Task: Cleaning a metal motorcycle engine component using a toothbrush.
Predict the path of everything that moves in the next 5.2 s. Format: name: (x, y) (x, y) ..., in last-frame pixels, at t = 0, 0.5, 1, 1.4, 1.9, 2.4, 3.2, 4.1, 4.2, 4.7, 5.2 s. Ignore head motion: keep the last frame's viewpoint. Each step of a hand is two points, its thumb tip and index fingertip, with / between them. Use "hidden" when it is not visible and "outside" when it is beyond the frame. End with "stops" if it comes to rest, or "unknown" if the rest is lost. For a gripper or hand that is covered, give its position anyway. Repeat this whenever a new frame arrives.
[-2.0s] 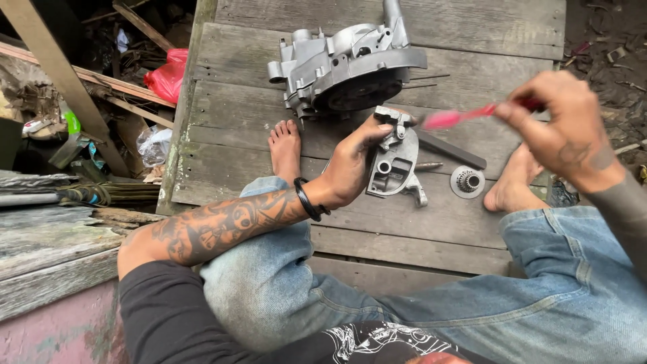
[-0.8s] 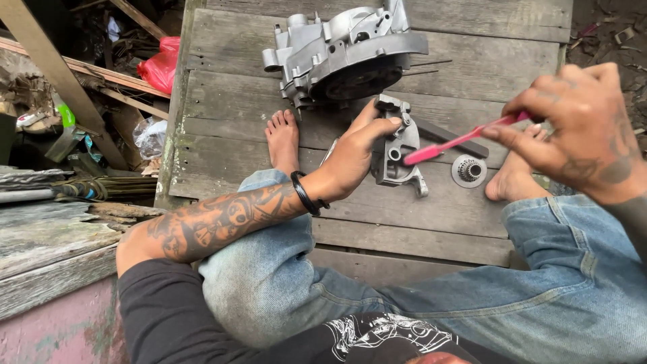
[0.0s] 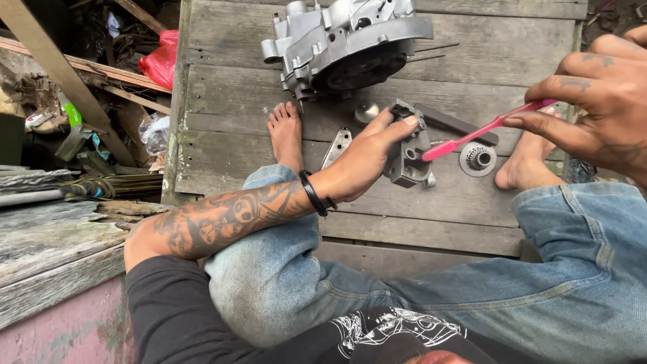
pink toothbrush: (485, 129) (484, 139) (480, 144) (478, 160) (476, 160) (475, 161) (468, 159) (486, 126) (483, 131) (482, 138) (466, 156)
small grey metal engine cover: (407, 147) (410, 151) (414, 150) (413, 147) (413, 146) (414, 142) (409, 129) (411, 135) (409, 134) (409, 133) (407, 128)
left hand: (414, 119)/(419, 122) (418, 125)/(425, 121) (428, 131)/(427, 114) (426, 125)/(424, 106) (425, 125)/(424, 101) (425, 122)/(420, 92) (417, 115)/(411, 76) (414, 114)/(411, 80) (414, 111)/(410, 79) (414, 115)/(410, 78) (408, 112)/(405, 75)
right hand: (503, 126)/(534, 100) (507, 137)/(526, 111) (511, 147)/(530, 123) (503, 168)/(531, 143) (499, 167)/(523, 147) (501, 167)/(526, 152) (500, 155)/(528, 173) (509, 126)/(541, 103) (501, 146)/(541, 112) (510, 141)/(548, 126) (505, 160)/(519, 157)

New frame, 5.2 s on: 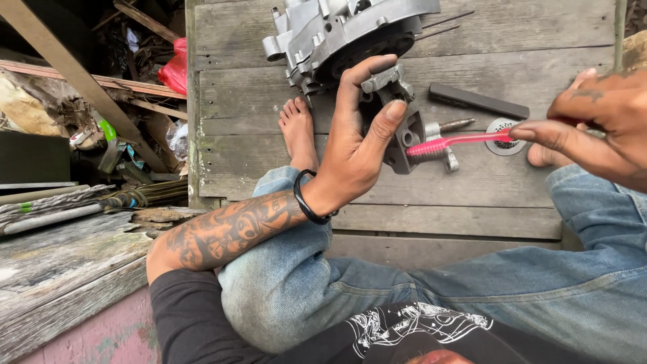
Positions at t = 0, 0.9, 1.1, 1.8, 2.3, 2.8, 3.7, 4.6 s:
pink toothbrush: (477, 139) (470, 145) (469, 134) (495, 116) (478, 140) (466, 141) (466, 145) (475, 140)
small grey metal engine cover: (397, 119) (391, 118) (392, 120) (400, 136) (404, 138) (390, 126) (398, 138) (404, 141)
left hand: (394, 103)/(390, 61) (384, 104)/(381, 63) (386, 104)/(384, 64) (394, 114)/(401, 74) (394, 115)/(407, 78) (376, 113)/(381, 70) (387, 122)/(395, 79) (397, 116)/(412, 81)
right hand: (521, 140)/(538, 134) (508, 144)/(541, 155) (504, 138)/(536, 117) (523, 142)/(545, 81) (500, 143)/(520, 102) (484, 134)/(517, 137) (482, 148)/(515, 124) (499, 139)/(520, 107)

